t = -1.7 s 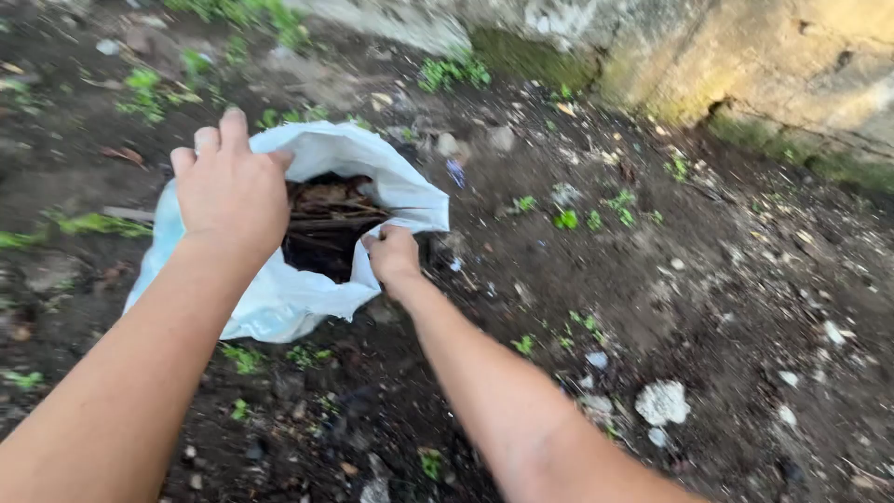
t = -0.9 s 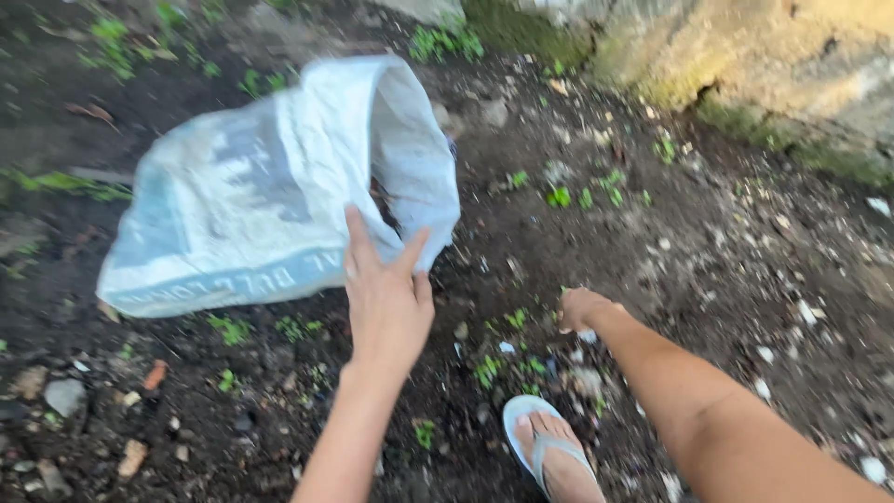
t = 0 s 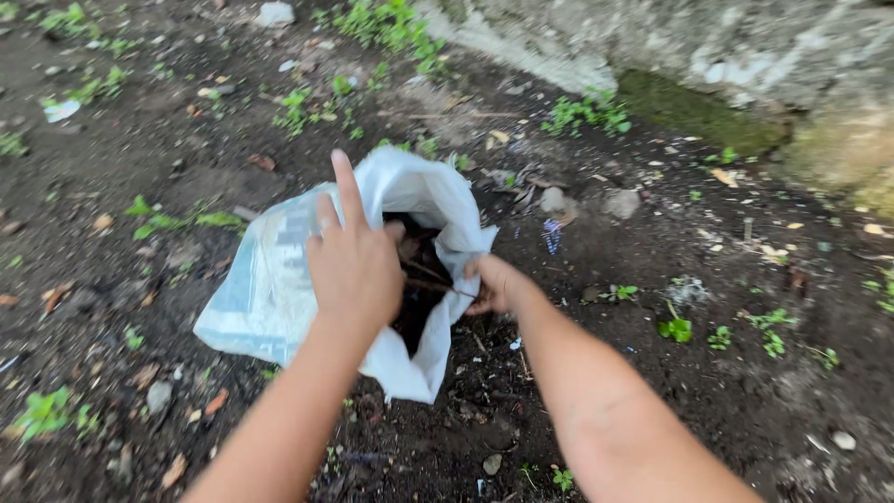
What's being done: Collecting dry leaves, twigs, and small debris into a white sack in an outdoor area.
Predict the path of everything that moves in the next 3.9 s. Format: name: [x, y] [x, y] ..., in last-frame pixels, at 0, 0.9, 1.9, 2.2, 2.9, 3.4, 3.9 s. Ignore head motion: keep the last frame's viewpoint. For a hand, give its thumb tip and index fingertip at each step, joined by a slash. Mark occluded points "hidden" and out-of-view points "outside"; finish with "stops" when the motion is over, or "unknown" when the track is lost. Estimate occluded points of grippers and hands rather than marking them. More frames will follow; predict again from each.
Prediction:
white woven sack: [342, 272] [210, 228] [261, 197] [329, 216] [377, 224] [374, 221] [388, 224]
left hand: [392, 235]/[395, 225] [148, 182]/[122, 121] [305, 220]/[307, 152] [340, 263]/[315, 175] [396, 212]/[404, 189] [404, 219]/[404, 197] [410, 197]/[393, 171]
right hand: [464, 275]/[454, 263] [382, 151]/[381, 131] [467, 288]/[463, 287] [428, 333]/[439, 322] [453, 267]/[453, 260] [518, 211]/[510, 193] [518, 216]/[502, 197]

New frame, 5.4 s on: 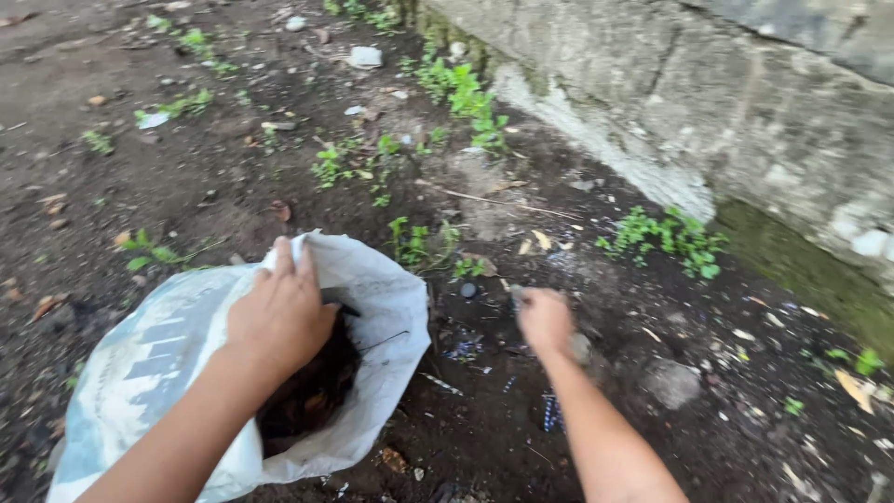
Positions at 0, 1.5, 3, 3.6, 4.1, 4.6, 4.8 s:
white woven sack: [244, 370] [226, 367] [218, 383] [221, 389] [249, 376] [269, 360] [259, 373]
small brown dry leaf: [571, 376] [571, 376] [519, 355] [400, 339] hidden hidden hidden
left hand: [331, 314]/[300, 245] [331, 313]/[295, 238] [335, 303]/[331, 257] [366, 304]/[361, 263] [365, 303]/[364, 255] [380, 294]/[376, 241] [386, 296]/[381, 244]
right hand: [525, 304]/[520, 295] [298, 371]/[294, 350] [527, 357]/[527, 350] [418, 350]/[410, 340] [489, 301]/[486, 296] [518, 312]/[515, 302] [524, 315]/[525, 309]

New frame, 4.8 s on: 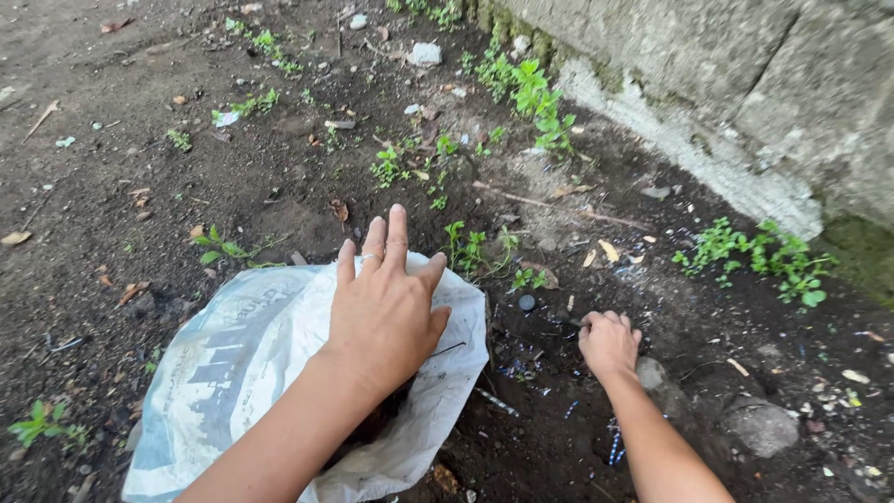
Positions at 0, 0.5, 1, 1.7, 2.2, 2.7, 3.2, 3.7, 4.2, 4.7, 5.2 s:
white woven sack: [307, 384] [250, 412] [270, 383] [357, 338] [281, 365] [233, 380] [248, 380] [295, 354] [245, 374] [231, 388] [224, 390]
bundle of stringy dry leaves and twigs: hidden hidden hidden hidden hidden hidden [468, 314] [477, 295] [491, 329] [560, 348] [587, 258]
left hand: [444, 309]/[441, 251] [455, 333]/[458, 273] [448, 345]/[455, 276] [473, 367]/[487, 310] [412, 308]/[416, 264] [239, 284]/[250, 263] [169, 254]/[181, 211] [213, 247]/[234, 198] [261, 279]/[278, 224] [291, 282]/[307, 230] [299, 281]/[322, 240]
right hand: [585, 331]/[586, 324] [442, 334]/[444, 326] [463, 365]/[465, 352] [590, 418]/[595, 351] [734, 456]/[756, 439] [375, 393]/[389, 386] [500, 339]/[503, 339] [494, 335]/[497, 333] [517, 356]/[528, 348] [604, 350]/[604, 339] [586, 260]/[591, 269]

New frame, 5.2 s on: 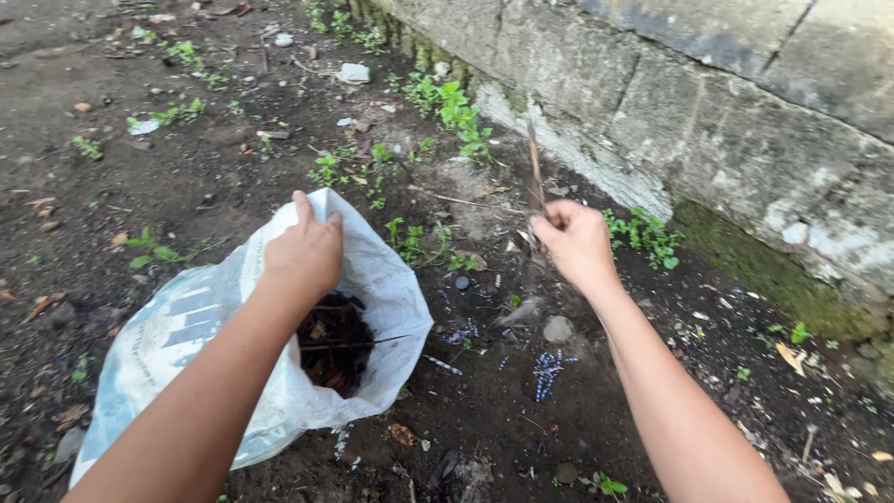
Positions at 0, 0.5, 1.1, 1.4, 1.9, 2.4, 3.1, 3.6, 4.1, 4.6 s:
bundle of stringy dry leaves and twigs: [535, 224] [370, 141] [346, 324] [346, 333] hidden hidden hidden hidden hidden hidden
thin blue-and-white stick: [443, 365] [443, 365] [443, 365] [443, 365] [443, 365] [443, 365] [445, 358] [472, 330] [410, 263] hidden
left hand: [320, 248]/[333, 218] [318, 251]/[338, 209] [312, 245]/[332, 208] [307, 249]/[332, 208] [313, 248]/[338, 214] [323, 246]/[344, 216] [339, 254]/[351, 234] [343, 258]/[357, 239] stops
right hand: [535, 223]/[539, 229] [354, 106]/[355, 110] [333, 314]/[340, 317] [417, 305]/[420, 303] [430, 348]/[431, 341] [375, 313]/[360, 294] [458, 367]/[456, 348] [470, 323]/[470, 321] [407, 274]/[406, 270] [463, 382]/[462, 377]

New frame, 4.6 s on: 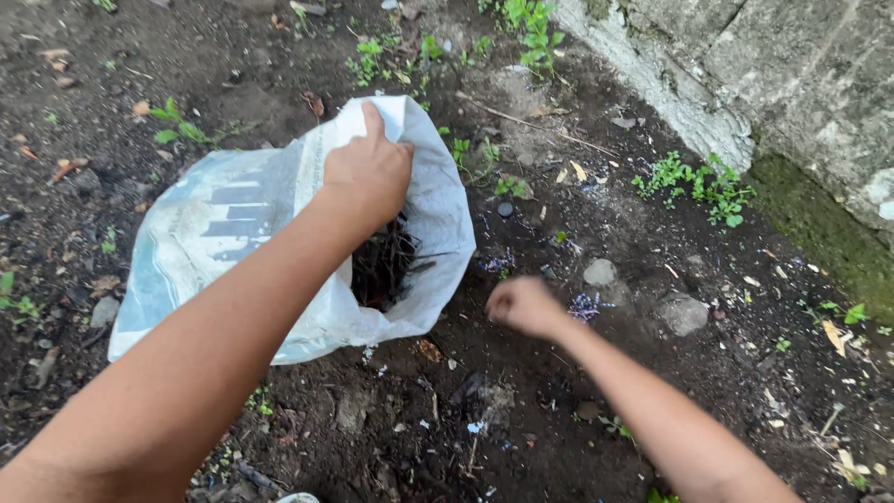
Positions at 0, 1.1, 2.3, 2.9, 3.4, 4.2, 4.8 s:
white woven sack: [293, 245] [299, 251] [281, 269] [298, 266] [305, 251] [111, 139] [139, 172]
dark dry leaf: [465, 388] [439, 230] hidden hidden hidden hidden hidden
left hand: [389, 177]/[404, 156] [388, 177]/[395, 157] [373, 189]/[380, 148] [364, 189]/[377, 139] [286, 123]/[290, 89] outside [45, 22]/outside
right hand: [492, 314]/[490, 309] [457, 237]/[463, 233] [498, 300]/[500, 297] [452, 304]/[449, 294] [429, 239]/[416, 210] [318, 79]/[279, 43] [335, 169]/[323, 156]

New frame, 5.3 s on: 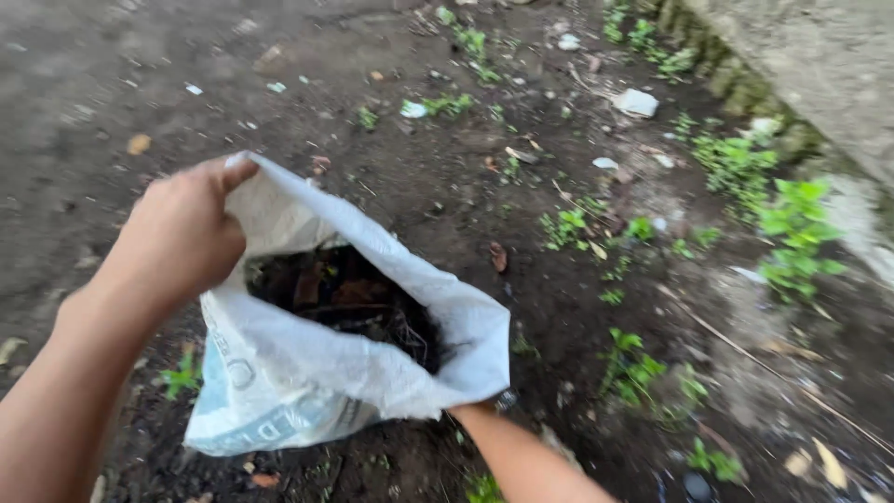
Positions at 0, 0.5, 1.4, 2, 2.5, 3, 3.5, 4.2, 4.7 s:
white woven sack: [335, 328] [346, 351] [331, 385] [300, 381] [296, 299] [282, 177] [368, 226] [408, 195] [413, 222]
left hand: [203, 231]/[253, 159] [268, 265]/[302, 191] [313, 279]/[315, 228] [329, 269]/[327, 222] [241, 158]/[232, 134] [131, 87]/[145, 28] [396, 198]/[414, 148] [387, 207]/[414, 147] [451, 220]/[470, 145]
right hand: [427, 332]/[441, 310] [459, 359]/[460, 348] [355, 399]/[345, 388] [455, 382]/[453, 376] [446, 268]/[427, 249] [423, 119]/[398, 95] [501, 235]/[494, 208] [450, 285]/[454, 285] [547, 286]/[546, 282]

